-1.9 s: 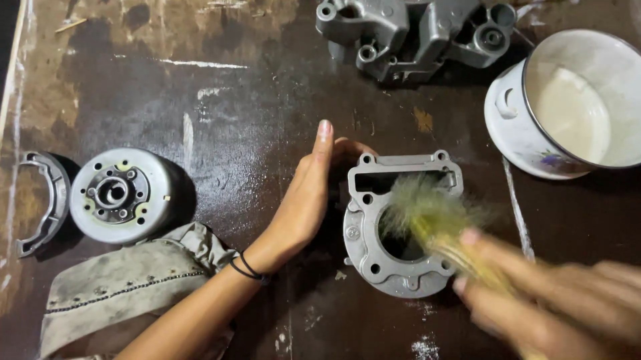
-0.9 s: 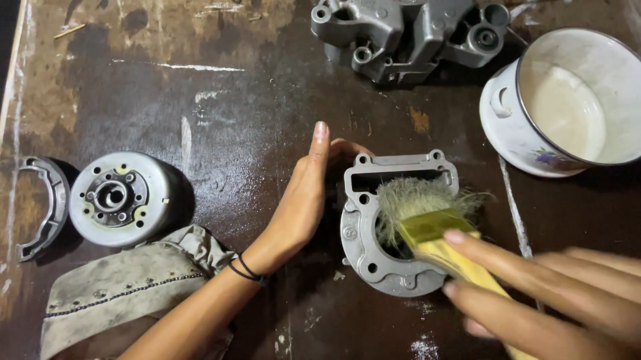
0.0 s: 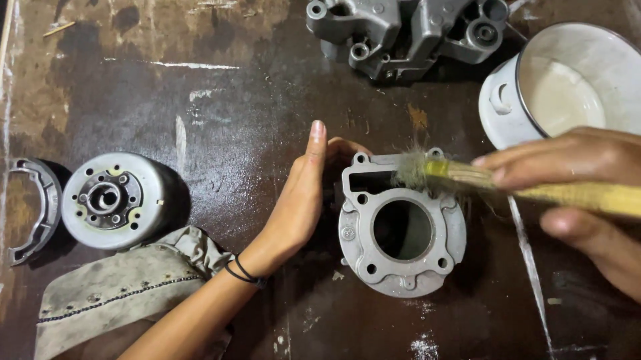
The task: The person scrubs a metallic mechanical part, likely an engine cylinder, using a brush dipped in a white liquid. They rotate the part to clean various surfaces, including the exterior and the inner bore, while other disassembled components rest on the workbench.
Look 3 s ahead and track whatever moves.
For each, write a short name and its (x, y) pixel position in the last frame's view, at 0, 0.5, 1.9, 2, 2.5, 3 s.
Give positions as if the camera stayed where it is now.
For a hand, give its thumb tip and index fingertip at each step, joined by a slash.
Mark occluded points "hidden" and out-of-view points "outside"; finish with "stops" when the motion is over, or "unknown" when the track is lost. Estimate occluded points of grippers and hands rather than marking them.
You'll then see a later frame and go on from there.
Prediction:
yellow-handled paintbrush: (486, 180) (487, 250) (513, 300) (513, 299) (489, 323) (504, 279)
right hand: (545, 218)/(510, 177) (518, 310)/(512, 261) (544, 355)/(497, 302) (540, 349)/(500, 304) (531, 354)/(491, 328) (533, 309)/(496, 284)

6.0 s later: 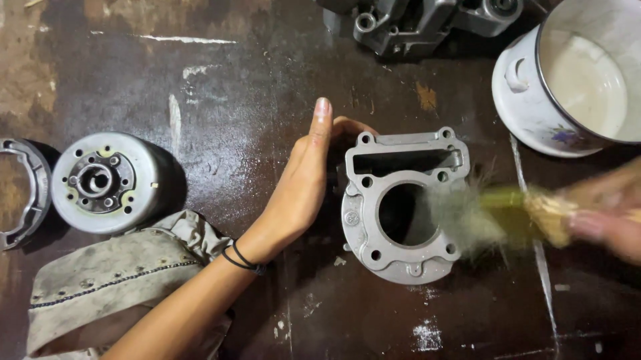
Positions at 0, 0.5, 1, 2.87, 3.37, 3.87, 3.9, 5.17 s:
yellow-handled paintbrush: hidden (526, 252) (551, 185) (505, 281) (475, 216) (478, 223) (478, 224) (451, 298)
left hand: (316, 103)/(372, 149) (317, 102)/(373, 149) (317, 103)/(373, 148) (318, 100)/(375, 147) (316, 101)/(374, 146) (321, 103)/(378, 149) (321, 104)/(378, 149) (335, 114)/(376, 145)

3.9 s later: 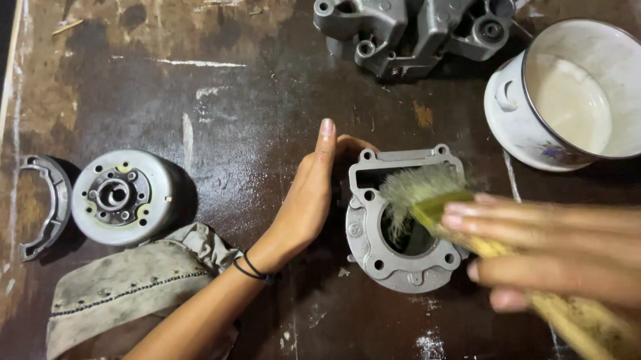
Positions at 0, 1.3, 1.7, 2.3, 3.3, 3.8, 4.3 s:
yellow-handled paintbrush: (466, 230) (443, 297) (481, 267) (450, 322) (430, 243) (403, 254) (412, 332)
left hand: (322, 125)/(373, 164) (334, 133)/(372, 161) (335, 133)/(374, 162) (331, 129)/(371, 158) (325, 131)/(370, 162) stops
right hand: (536, 318)/(473, 283) (507, 339)/(467, 305) (508, 291)/(490, 273) (509, 325)/(473, 294) (501, 350)/(436, 305) (462, 318)/(422, 274) outside/(453, 348)

